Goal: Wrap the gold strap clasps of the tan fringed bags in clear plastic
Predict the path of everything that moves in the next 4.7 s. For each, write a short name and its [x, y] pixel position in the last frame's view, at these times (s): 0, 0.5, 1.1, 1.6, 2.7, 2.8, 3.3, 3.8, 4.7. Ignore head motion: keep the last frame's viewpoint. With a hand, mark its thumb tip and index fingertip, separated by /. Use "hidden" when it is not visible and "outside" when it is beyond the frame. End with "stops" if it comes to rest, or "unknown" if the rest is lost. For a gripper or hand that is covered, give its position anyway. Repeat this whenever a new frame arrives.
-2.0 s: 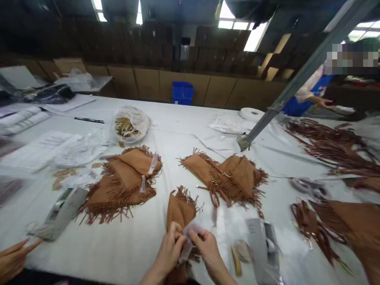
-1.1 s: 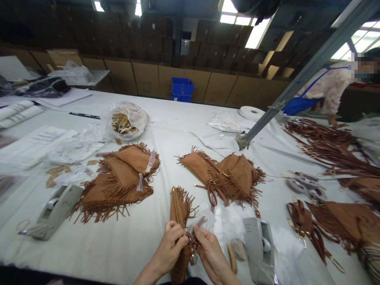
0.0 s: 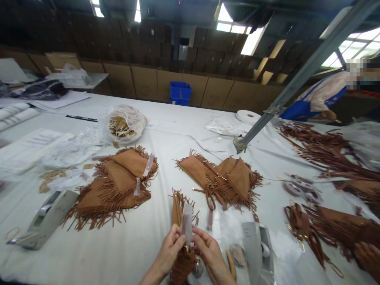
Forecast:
tan fringed bag: [183, 236] [184, 239] [184, 242] [183, 239] [186, 236] [187, 238] [189, 241] [189, 240] [192, 240]
clear plastic sleeve: [187, 223] [195, 229] [193, 229] [192, 234] [208, 234] [208, 234] [202, 234] [201, 230] [203, 234]
left hand: [186, 234]/[183, 238] [190, 238]/[188, 242] [189, 235]/[186, 240] [190, 242]/[190, 230] [202, 260]/[208, 246] [199, 254]/[198, 248] [195, 255]/[194, 232] [192, 234]/[185, 239] [194, 236]/[189, 244]
right hand: [194, 236]/[192, 229] [192, 236]/[189, 240] [195, 242]/[193, 242] [191, 252]/[193, 264] [208, 229]/[209, 234] [207, 229]/[208, 233] [197, 235]/[195, 235] [201, 232]/[200, 240] [197, 240]/[196, 243]

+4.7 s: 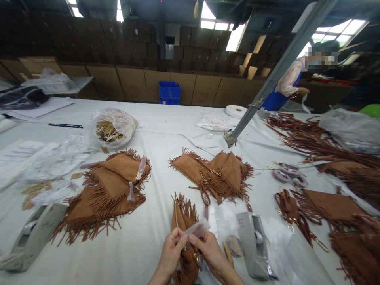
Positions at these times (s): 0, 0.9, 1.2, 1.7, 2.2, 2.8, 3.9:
tan fringed bag: [186, 237] [187, 234] [187, 232] [184, 234] [185, 237] [187, 241] [185, 246]
clear plastic sleeve: [197, 230] [197, 232] [198, 233] [194, 230] [195, 234] [191, 240] [192, 246]
left hand: [188, 233]/[184, 241] [192, 239]/[190, 241] [191, 239]/[193, 247] [189, 237]/[187, 249] [188, 241]/[191, 249] [185, 249]/[182, 260] [188, 253]/[185, 263]
right hand: [191, 237]/[190, 240] [193, 234]/[194, 238] [193, 236]/[193, 237] [197, 229]/[193, 230] [190, 234]/[189, 238] [270, 253]/[264, 260] outside

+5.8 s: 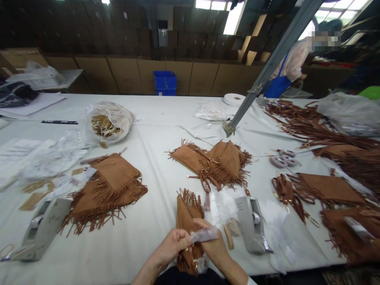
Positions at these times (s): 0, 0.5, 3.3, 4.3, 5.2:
tan fringed bag: [190, 228] [189, 227] [117, 182] stops
clear plastic sleeve: [204, 235] [204, 233] [140, 186] stops
tan fringed bag: [229, 161] [229, 161] [194, 197] [167, 221] [166, 220]
left hand: [193, 238]/[190, 248] [193, 236]/[190, 246] [163, 212]/[146, 178] [164, 221]/[165, 219] [174, 224]/[173, 226]
right hand: [196, 230]/[194, 223] [218, 247]/[198, 239] [199, 179]/[216, 196] [233, 225]/[230, 227] [241, 227]/[237, 234]

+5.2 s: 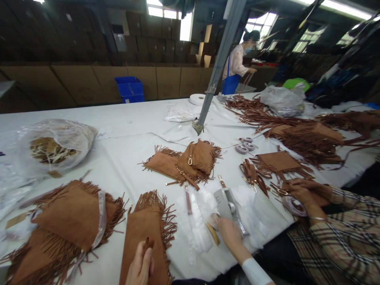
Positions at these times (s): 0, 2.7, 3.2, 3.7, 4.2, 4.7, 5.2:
clear plastic sleeve: hidden hidden [196, 226] [196, 228] [169, 261] [164, 261] [177, 224]
right hand: [220, 219]/[219, 227] [205, 225]/[203, 223] [201, 219]/[202, 219] [191, 213]/[192, 218] [165, 266]/[165, 268] [163, 272]/[172, 277] [174, 223]/[174, 226]

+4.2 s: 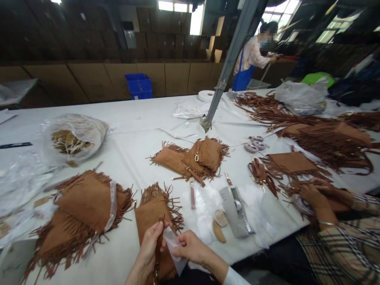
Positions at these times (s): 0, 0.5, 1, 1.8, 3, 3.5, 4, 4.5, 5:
clear plastic sleeve: [175, 249] [170, 248] [183, 216] [180, 210] [181, 208] [189, 215] [184, 218] [183, 213] [174, 221]
left hand: [165, 220]/[169, 223] [161, 218]/[166, 222] [161, 222]/[165, 220] [170, 227]/[170, 236] [167, 244]/[168, 253] [170, 229]/[172, 225] [164, 230]/[167, 234] [166, 233]/[164, 222] [163, 227]/[164, 232]
right hand: [171, 252]/[171, 254] [169, 257]/[177, 263] [181, 214]/[181, 217] [173, 215]/[173, 218] [173, 212]/[177, 222] [174, 224]/[180, 235] [178, 217]/[175, 227] [173, 224]/[173, 229] [166, 239]/[167, 243]

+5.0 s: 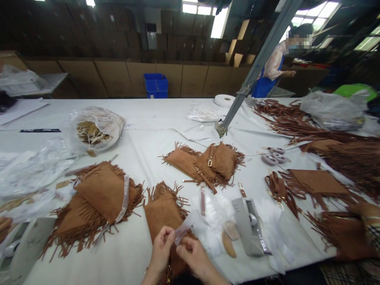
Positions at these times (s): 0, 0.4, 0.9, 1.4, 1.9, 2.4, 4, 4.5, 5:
clear plastic sleeve: [185, 226] [198, 228] [202, 220] [200, 212] [207, 205] [198, 215] [202, 213] [192, 218] [188, 219]
left hand: [175, 231]/[174, 236] [183, 236]/[183, 241] [181, 256]/[181, 259] [192, 257]/[190, 239] [172, 240]/[172, 250] [172, 236]/[173, 244] [179, 241]/[181, 247] [177, 244]/[176, 231] [179, 245]/[182, 248]
right hand: [178, 244]/[178, 248] [186, 227]/[187, 237] [194, 218]/[193, 223] [194, 208]/[193, 212] [202, 202]/[203, 203] [189, 218]/[190, 220] [186, 226]/[184, 234] [179, 242]/[179, 239] [180, 249]/[179, 238]

